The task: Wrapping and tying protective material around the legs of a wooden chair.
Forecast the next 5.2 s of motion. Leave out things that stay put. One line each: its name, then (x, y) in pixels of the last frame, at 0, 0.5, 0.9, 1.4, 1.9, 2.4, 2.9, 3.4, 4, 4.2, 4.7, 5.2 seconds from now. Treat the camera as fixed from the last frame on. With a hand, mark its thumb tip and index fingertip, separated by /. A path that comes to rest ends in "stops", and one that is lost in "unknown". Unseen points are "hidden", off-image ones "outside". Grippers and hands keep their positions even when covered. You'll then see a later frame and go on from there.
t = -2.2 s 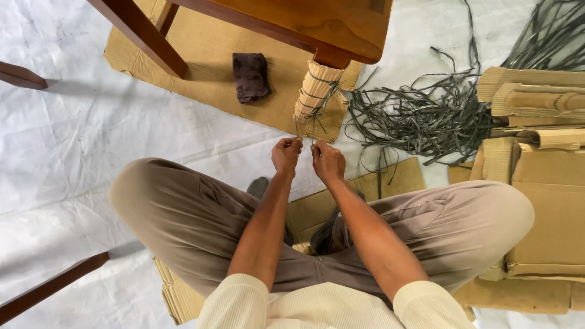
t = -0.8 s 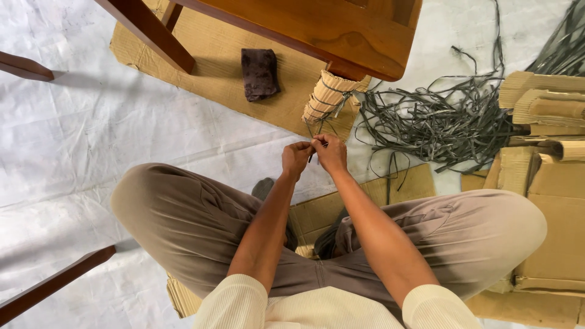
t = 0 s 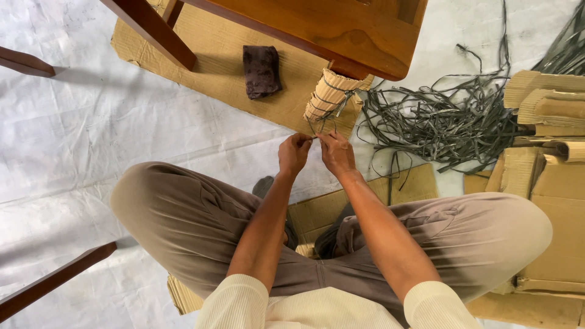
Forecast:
left hand: (310, 140)/(309, 138) (313, 137)/(314, 130) (312, 140)/(313, 135) (310, 138)/(311, 135) (303, 134)/(301, 135) (298, 126)/(296, 129) (302, 134)/(311, 123) (316, 137)/(316, 133) (316, 140)/(318, 138) (316, 140)/(316, 136) (315, 138)/(317, 132) (312, 126)/(313, 130)
right hand: (322, 140)/(318, 135) (319, 135)/(320, 135) (318, 134)/(321, 134) (318, 138)/(316, 134) (333, 128)/(337, 123) (340, 126)/(344, 118) (330, 132)/(329, 125) (317, 141)/(313, 142) (318, 132)/(318, 133) (319, 129)/(322, 130) stops

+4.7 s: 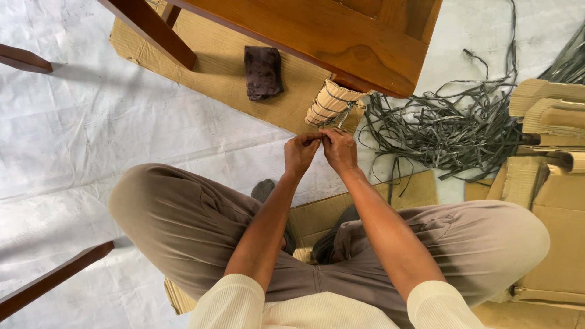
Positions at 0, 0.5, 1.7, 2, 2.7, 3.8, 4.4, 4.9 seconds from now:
wooden chair: (311, 33) (311, 33) (311, 33) (311, 33) (311, 33) (311, 33) (311, 33) (269, 6)
black plastic tie strip: (321, 128) (317, 127) (316, 125) (314, 125) (315, 125) (314, 120) (309, 110) (309, 110)
left hand: (317, 140)/(319, 134) (314, 128)/(315, 132) (315, 134)/(313, 128) (311, 131)/(310, 129) (307, 127)/(306, 126) (307, 131)/(305, 127) (273, 92)/(276, 93) outside
right hand: (324, 135)/(321, 130) (321, 133)/(320, 130) (320, 134)/(319, 129) (318, 133)/(317, 129) (324, 128)/(324, 127) (332, 120)/(327, 118) (382, 85)/(376, 83) (420, 41)/(400, 4)

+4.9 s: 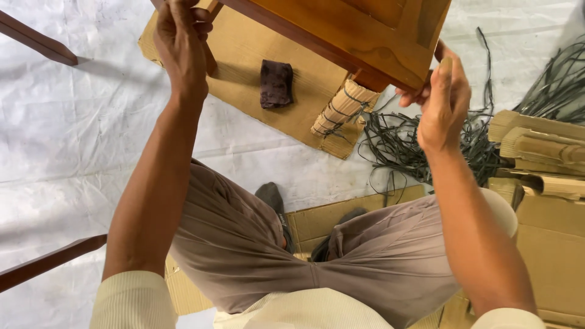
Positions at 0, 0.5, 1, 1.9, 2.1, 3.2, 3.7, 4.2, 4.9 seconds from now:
wooden chair: (329, 27) (325, 7) outside outside outside outside outside outside outside
left hand: outside/(199, 6) outside outside unknown
right hand: (446, 66)/(427, 39) (414, 63)/(413, 41) (397, 54)/(410, 25) (399, 8)/outside outside outside outside outside outside

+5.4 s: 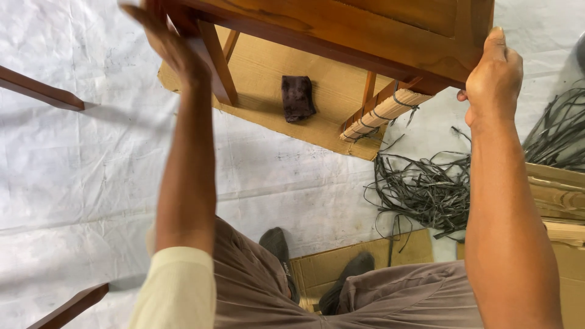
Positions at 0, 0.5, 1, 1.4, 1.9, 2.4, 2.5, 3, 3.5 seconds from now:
wooden chair: (334, 37) (328, 45) (319, 41) (318, 34) (334, 51) (345, 63) (347, 58) (342, 67) (368, 87)
large flat cardboard sheet: (279, 82) (271, 87) (272, 93) (276, 95) (288, 121) (281, 108) (285, 109) (266, 110) (267, 115)
left hand: (146, 20)/(167, 10) (230, 112)/(236, 113) (236, 105)/(236, 112) (240, 108)/(235, 115) (265, 142)/(263, 146) (282, 157)/(284, 160) (271, 156)/(274, 159) (220, 151)/(222, 160) (246, 174)/(244, 184)
right hand: (503, 28)/(473, 54) (500, 30)/(475, 51) (509, 34)/(479, 58) (519, 23)/(491, 51) unknown

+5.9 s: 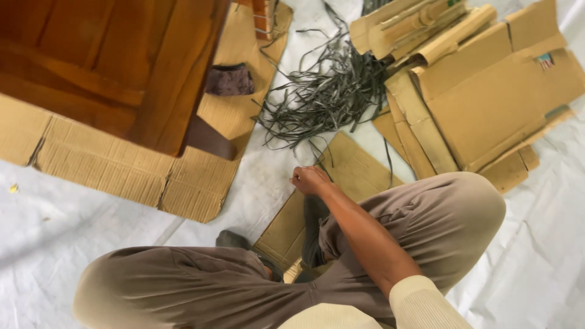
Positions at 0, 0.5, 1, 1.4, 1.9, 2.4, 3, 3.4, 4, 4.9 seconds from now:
curved corrugated cardboard strip: (413, 20) (413, 20) (413, 20) (413, 20) (389, 73) (357, 134) (247, 217) (215, 178) (139, 220) (113, 226)
narrow rolled cardboard piece: hidden hidden (439, 17) (439, 17) (413, 46) (295, 185) stops
right hand: (290, 180)/(296, 179) (308, 146)/(312, 149) (374, 79)/(379, 79) (400, 73)/(397, 67) (363, 124)/(363, 124) (331, 162)/(322, 168) (240, 231)/(237, 237) (260, 187)/(258, 192) (198, 197)/(198, 185) (194, 186)/(192, 164)

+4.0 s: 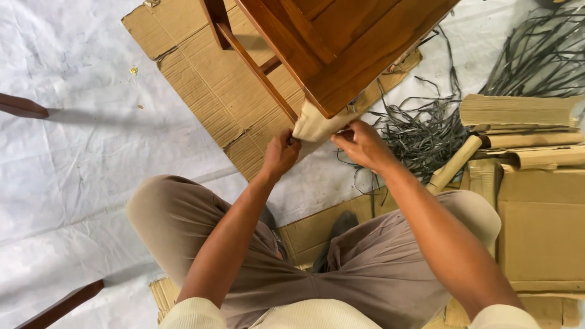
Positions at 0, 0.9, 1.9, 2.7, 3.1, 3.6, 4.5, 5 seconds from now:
curved corrugated cardboard strip: (320, 123) (328, 111) (328, 121) (328, 121) (328, 121) (328, 121) (312, 113) (315, 111)
black plastic tie strip: hidden hidden (349, 154) (367, 137) (366, 157) (340, 139) (324, 118) (313, 121)
left hand: (298, 143)/(299, 136) (330, 130)/(306, 105) (323, 151)/(296, 139) (358, 156)/(359, 140) (361, 161)/(364, 154) (320, 135)/(319, 143) (320, 120)/(287, 88) (323, 124)/(298, 83)
right hand: (332, 142)/(334, 133) (329, 133)/(338, 116) (348, 159)/(350, 152) (382, 124)/(381, 139) (381, 142)/(384, 154) (366, 141)/(364, 144) (345, 101)/(341, 99) (320, 118)/(329, 94)

